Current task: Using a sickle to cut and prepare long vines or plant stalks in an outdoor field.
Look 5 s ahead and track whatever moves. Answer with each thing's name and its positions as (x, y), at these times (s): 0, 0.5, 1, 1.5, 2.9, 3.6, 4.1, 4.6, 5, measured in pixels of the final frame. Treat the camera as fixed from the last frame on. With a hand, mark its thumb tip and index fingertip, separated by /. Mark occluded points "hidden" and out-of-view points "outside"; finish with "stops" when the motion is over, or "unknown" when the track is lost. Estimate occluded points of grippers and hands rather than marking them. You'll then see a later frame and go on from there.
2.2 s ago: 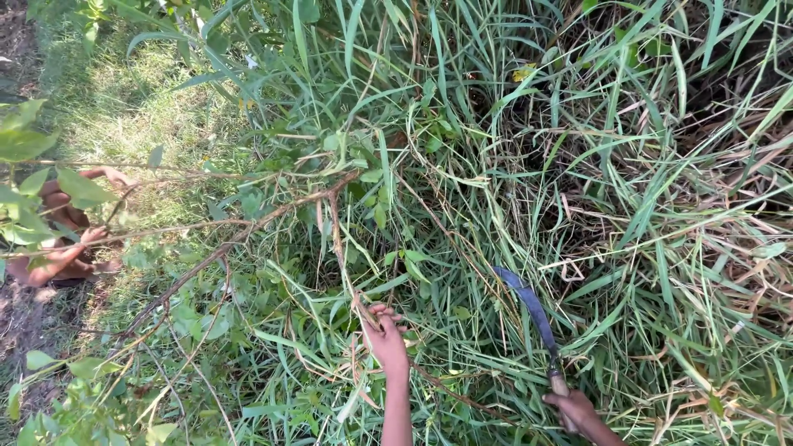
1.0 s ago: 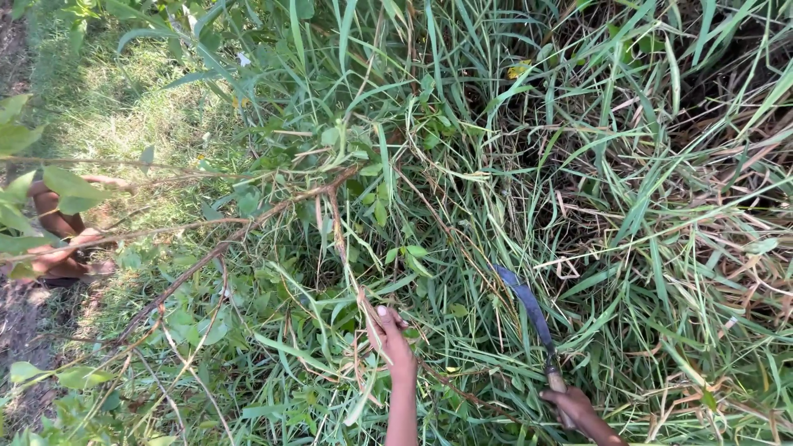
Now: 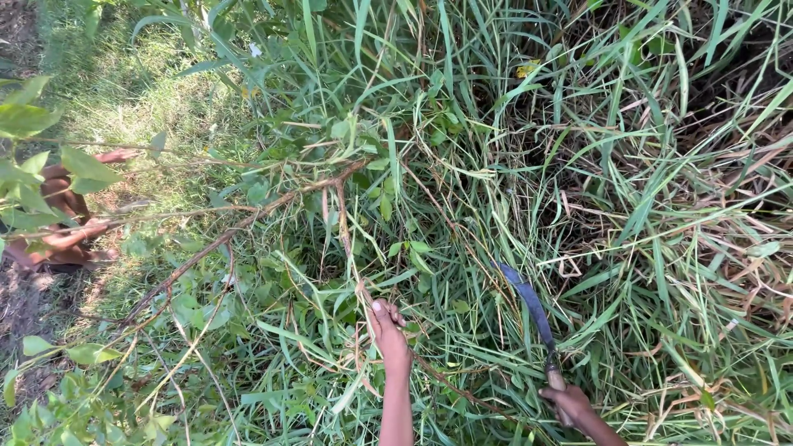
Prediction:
left hand: (375, 304)/(389, 306) (382, 302)/(398, 304) (384, 302)/(400, 303) (378, 304)/(390, 309) (391, 302)/(405, 323) (385, 306)/(402, 316) (385, 309)/(399, 320) (384, 309)/(394, 316) (383, 310)/(394, 312)

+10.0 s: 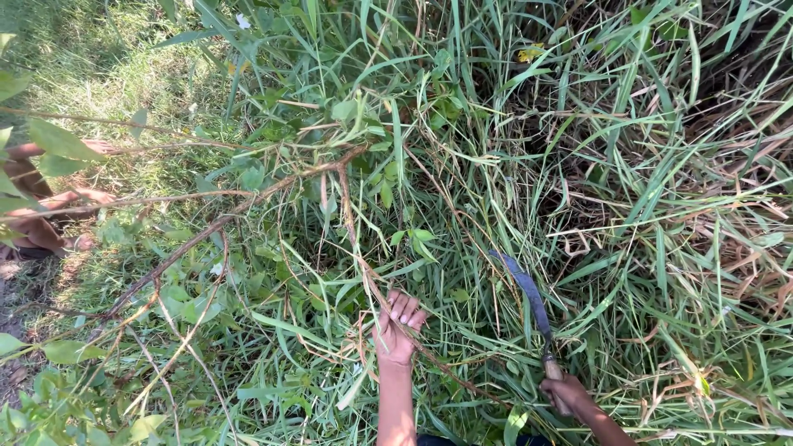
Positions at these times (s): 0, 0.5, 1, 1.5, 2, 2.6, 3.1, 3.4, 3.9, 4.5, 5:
left hand: (383, 308)/(389, 305) (380, 308)/(392, 304) (370, 304)/(376, 305) (374, 309)/(376, 298) (376, 305)/(378, 307) (373, 314)/(376, 311) (381, 326)/(370, 305) (353, 319)/(368, 302) (347, 312)/(363, 303) (356, 306)/(356, 298) (362, 305)/(362, 303)

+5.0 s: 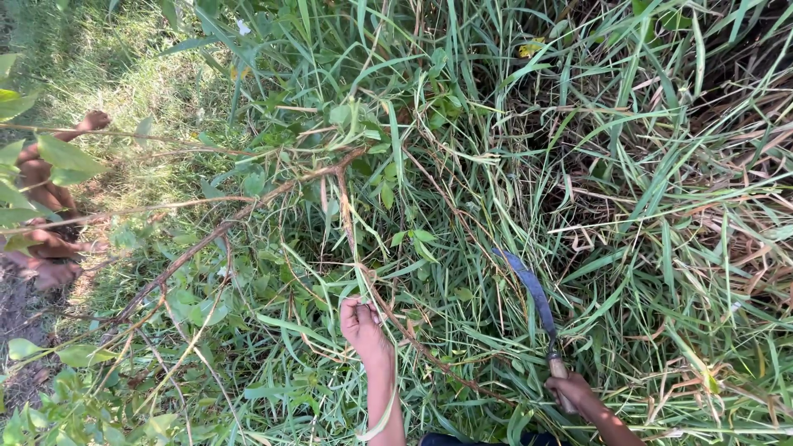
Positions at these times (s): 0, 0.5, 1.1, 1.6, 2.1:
left hand: (363, 301)/(363, 300) (365, 302)/(364, 303) (361, 309)/(367, 314) (352, 319)/(366, 319) (347, 302)/(365, 299)

